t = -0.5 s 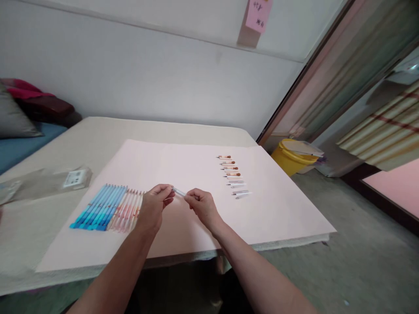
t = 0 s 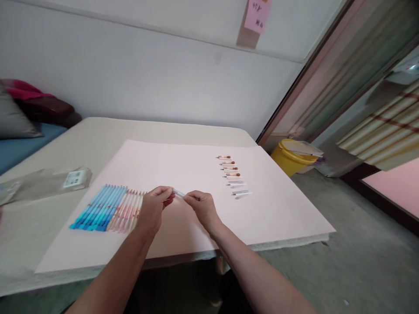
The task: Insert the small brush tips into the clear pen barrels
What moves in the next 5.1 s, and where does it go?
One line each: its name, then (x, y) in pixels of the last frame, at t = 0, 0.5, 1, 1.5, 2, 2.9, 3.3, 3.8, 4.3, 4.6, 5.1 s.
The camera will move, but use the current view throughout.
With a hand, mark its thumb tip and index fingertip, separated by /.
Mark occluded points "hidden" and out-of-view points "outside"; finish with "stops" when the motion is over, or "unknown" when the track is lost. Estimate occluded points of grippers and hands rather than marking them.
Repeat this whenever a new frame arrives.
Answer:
white pen tip section with refill: (174, 190) (175, 190) (180, 197) (170, 192) (160, 189) (162, 189) stops
clear pen barrel: (182, 195) (184, 195) (191, 192) (197, 188) (188, 197) (180, 197) stops
left hand: (173, 189)/(173, 190) (179, 193)/(181, 191) (183, 196)/(184, 197) (171, 191)/(169, 192) (162, 187)/(159, 188) (167, 187)/(165, 189) (167, 188)/(166, 189) (168, 187)/(167, 188) (170, 187)/(169, 189) stops
right hand: (186, 197)/(185, 202) (184, 196)/(184, 202) (195, 189)/(191, 193) (196, 187)/(194, 188) (196, 199)/(196, 200) (189, 202)/(189, 204) (189, 202)/(188, 205) (187, 203)/(185, 203) (186, 203)/(186, 203) (185, 203)/(184, 197) (184, 205)/(184, 202)

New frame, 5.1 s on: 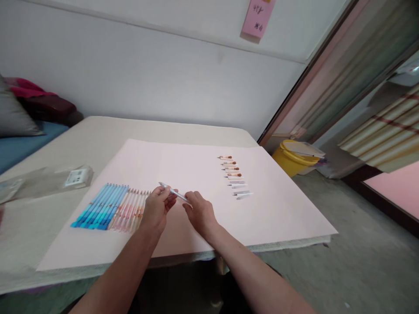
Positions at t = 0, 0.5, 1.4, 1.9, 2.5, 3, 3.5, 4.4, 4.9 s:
right hand: (186, 205)/(186, 201) (184, 203)/(186, 198) (182, 204)/(185, 212) stops

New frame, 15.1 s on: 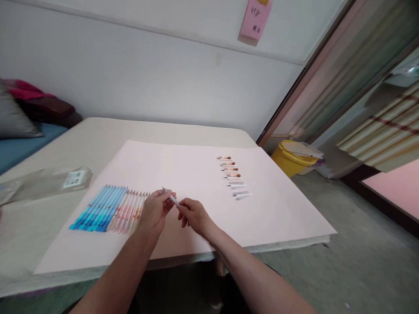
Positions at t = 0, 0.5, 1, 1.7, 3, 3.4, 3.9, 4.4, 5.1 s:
right hand: (179, 206)/(178, 212) (179, 211)/(177, 209) (178, 210)/(179, 210) (178, 214)/(178, 212) (177, 215)/(181, 217) (177, 215)/(181, 218) (177, 216)/(181, 218) (177, 215)/(181, 218) (177, 212)/(179, 215)

